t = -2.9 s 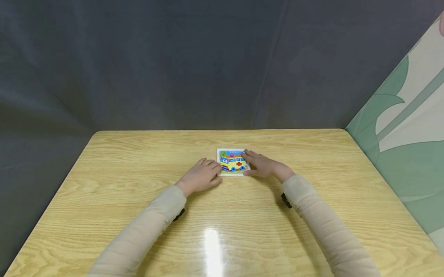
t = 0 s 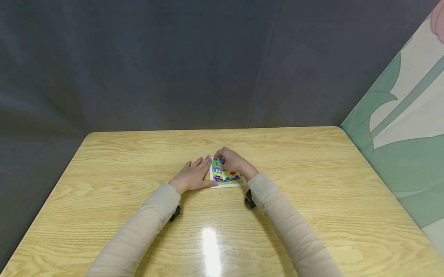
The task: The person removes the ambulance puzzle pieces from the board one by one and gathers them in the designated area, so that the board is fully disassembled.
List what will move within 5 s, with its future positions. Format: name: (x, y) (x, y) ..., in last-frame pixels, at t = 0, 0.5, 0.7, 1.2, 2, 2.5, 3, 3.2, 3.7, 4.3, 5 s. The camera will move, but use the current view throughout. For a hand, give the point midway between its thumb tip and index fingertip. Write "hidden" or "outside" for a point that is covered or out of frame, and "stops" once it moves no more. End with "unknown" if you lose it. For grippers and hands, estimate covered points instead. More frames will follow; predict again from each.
green tree corner puzzle piece: (217, 163) (218, 163) (218, 163) (218, 163) (217, 162) (220, 157) (236, 148) (244, 147) (255, 149) stops
right hand: (222, 164) (222, 164) (222, 164) (222, 164) (222, 160) (227, 154) (244, 144) (251, 143) (262, 145) (265, 147) (264, 148)

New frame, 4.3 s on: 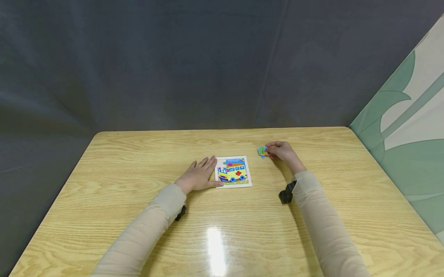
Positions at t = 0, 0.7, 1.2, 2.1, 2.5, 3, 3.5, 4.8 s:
right hand: (271, 147) (270, 149) (267, 145) (240, 160) (236, 164) stops

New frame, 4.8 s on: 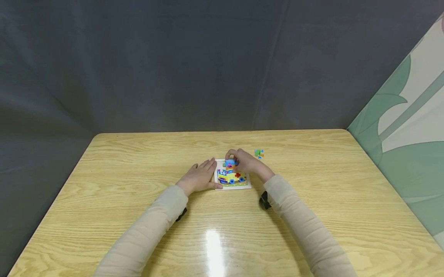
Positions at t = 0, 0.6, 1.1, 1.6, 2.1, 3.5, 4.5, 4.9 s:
blue edge puzzle piece with red siren: (231, 163) (231, 163) (231, 162) (245, 151) (263, 146) (278, 153) stops
right hand: (235, 166) (235, 163) (239, 160) (255, 149) (274, 144) (290, 150) (287, 148) (268, 146)

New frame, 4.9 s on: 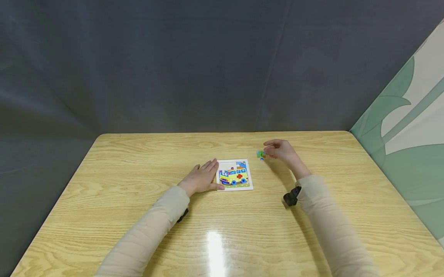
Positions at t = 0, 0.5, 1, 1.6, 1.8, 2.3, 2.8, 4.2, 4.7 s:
blue and orange corner puzzle piece: (241, 165) (241, 165) (241, 165) (241, 165) (241, 165) (241, 165) (241, 165) (240, 163) (250, 153)
right hand: (270, 148) (252, 158) (247, 165) (247, 166) (247, 167) (247, 166) (248, 165) (246, 162) (258, 152)

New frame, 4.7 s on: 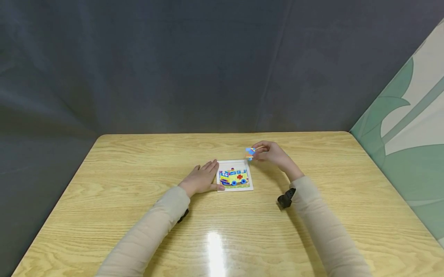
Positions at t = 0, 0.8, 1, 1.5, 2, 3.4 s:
blue and orange corner puzzle piece: (250, 153) (278, 144) (285, 146) (294, 151) (296, 154) (296, 155)
right hand: (258, 152) (287, 141) (293, 144) (303, 149) (305, 151) (306, 152)

